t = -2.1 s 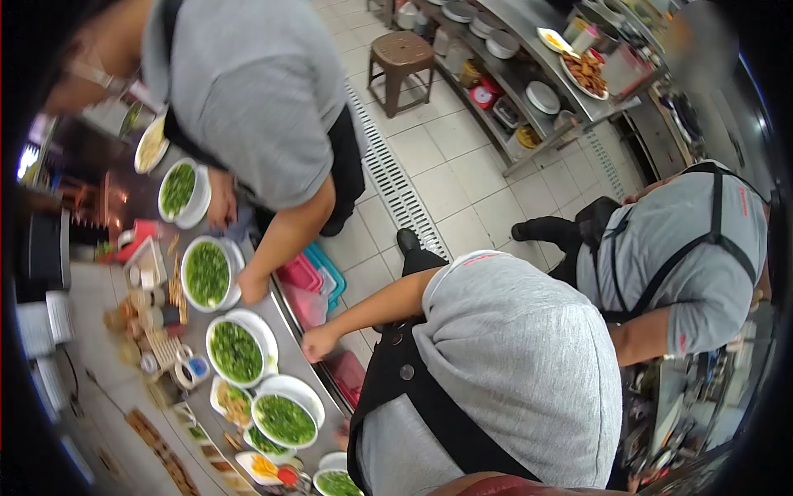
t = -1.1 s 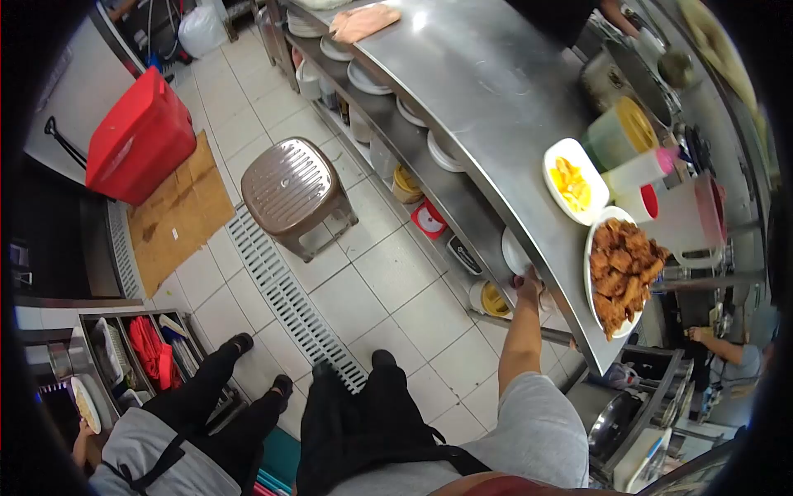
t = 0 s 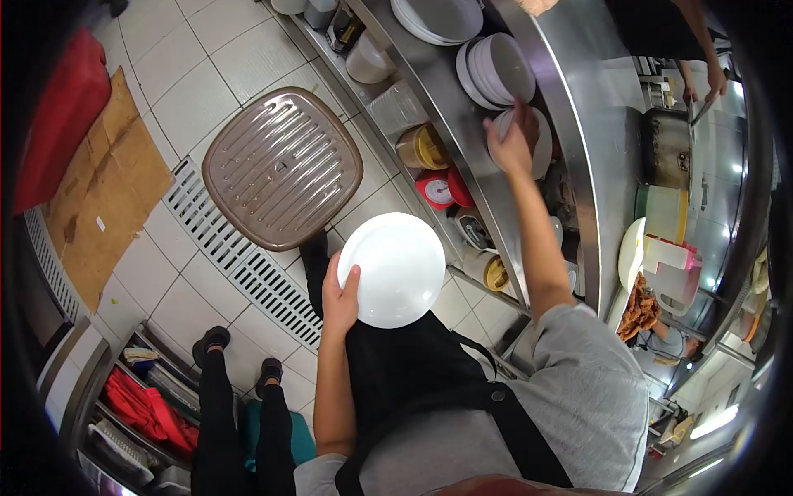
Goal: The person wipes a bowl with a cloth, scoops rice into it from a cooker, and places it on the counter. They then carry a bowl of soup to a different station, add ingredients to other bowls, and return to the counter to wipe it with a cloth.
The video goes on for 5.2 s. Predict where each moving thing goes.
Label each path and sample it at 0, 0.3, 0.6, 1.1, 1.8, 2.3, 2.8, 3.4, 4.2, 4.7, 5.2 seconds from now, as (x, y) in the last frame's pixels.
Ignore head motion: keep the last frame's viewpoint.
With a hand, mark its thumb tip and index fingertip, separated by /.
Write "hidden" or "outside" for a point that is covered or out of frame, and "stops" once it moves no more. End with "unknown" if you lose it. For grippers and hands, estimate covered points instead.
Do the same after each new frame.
white plate: (390, 270) (392, 282) (381, 293) (309, 386) (375, 312) (363, 329) (331, 358) (584, 108) outside stops
empty white bowl: (511, 68) (507, 67) (517, 79) (541, 194) (671, 193) (513, 225) hidden hidden hidden hidden hidden
left hand: (358, 266)/(352, 251) (359, 281)/(354, 266) (339, 299)/(333, 284) (245, 378)/(224, 354) (326, 318)/(308, 304) (307, 323)/(288, 308) (300, 376)/(285, 365) (490, 71)/(464, 76) (475, 38)/(379, 33) (287, 438)/(277, 457) (344, 437)/(332, 445)
right hand: (486, 124)/(514, 106) (494, 90)/(505, 79) (510, 118)/(513, 110) (550, 285)/(555, 281) (656, 275)/(662, 270) (510, 289)/(516, 282) (497, 104)/(498, 101) (496, 97)/(504, 94) (483, 242)/(502, 206) (449, 329)/(443, 305) (444, 399)/(435, 379)

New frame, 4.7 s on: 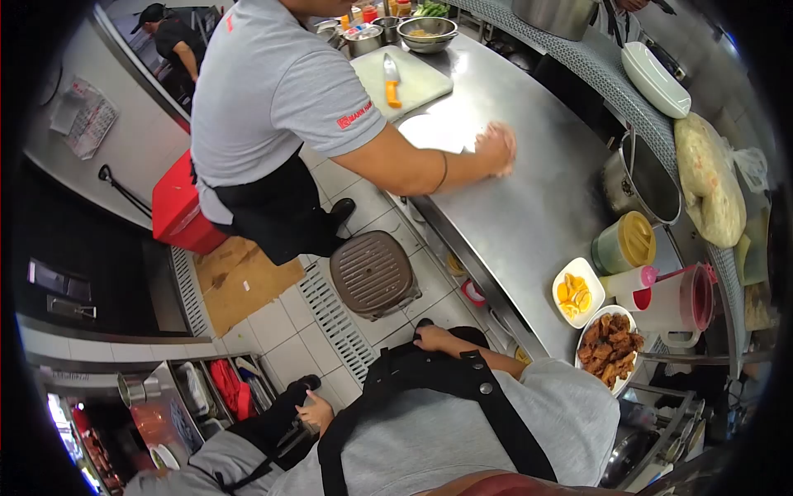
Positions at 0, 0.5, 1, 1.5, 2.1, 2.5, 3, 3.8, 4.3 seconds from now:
bowl of green soup on a saucer: hidden hidden (645, 199) (645, 199) (645, 199) (645, 199) (635, 147) (620, 127) (633, 139)
left hand: (312, 385)/(301, 401) (352, 425)/(344, 435) (372, 450)/(366, 459) (388, 438)/(381, 447) (379, 451)/(374, 457) (373, 425)/(368, 432) (490, 261)/(487, 261) (524, 144)/(527, 148) (522, 159)/(525, 158)
right hand: (415, 345)/(419, 335) (410, 397)/(412, 385) (419, 376)/(419, 360) (443, 393)/(442, 380) (501, 212)/(505, 210) (557, 172)/(558, 177) (588, 162)/(575, 170) (581, 159)/(571, 165) (576, 168)/(564, 174)

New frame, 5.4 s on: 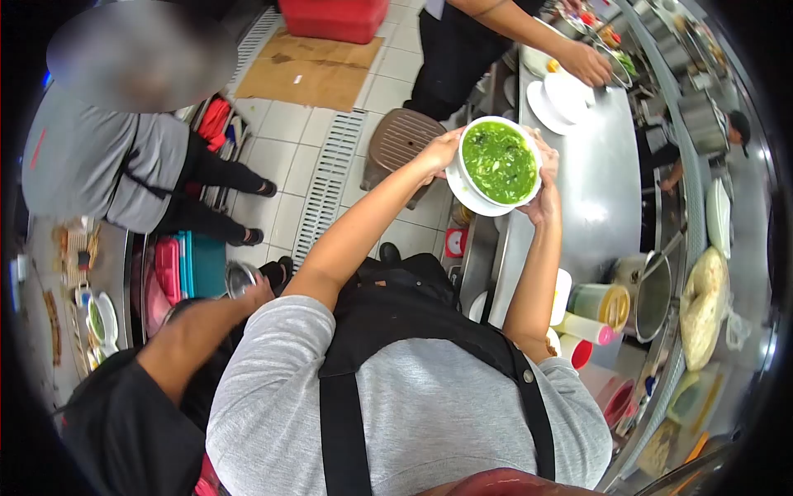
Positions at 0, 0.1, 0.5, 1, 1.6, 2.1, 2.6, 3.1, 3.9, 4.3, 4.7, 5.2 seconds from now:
bowl of green soup on a saucer: (498, 164) (471, 170) (267, 230) (202, 326) (134, 400) (111, 392) (112, 421) (132, 458) (137, 455) (141, 466) stops
left hand: (463, 134)/(469, 130) (428, 140)/(435, 133) (248, 220)/(257, 203) (193, 359)/(194, 345) (143, 425)/(143, 415) (118, 413)/(120, 405) (120, 433)/(121, 426) (145, 473)/(146, 466) (145, 465)/(146, 460) (147, 476)/(147, 470) (153, 487)/(153, 482) (152, 485)/(152, 481)
right hand: (544, 168)/(525, 168) (520, 159)/(501, 160) (335, 162)/(326, 168) (195, 265)/(206, 271) (117, 367)/(126, 368) (106, 361)/(112, 360) (105, 392)/(111, 391) (122, 434)/(128, 434) (128, 440)/(131, 436) (132, 453)/(134, 450) (135, 463)/(137, 461) (131, 460)/(134, 458)

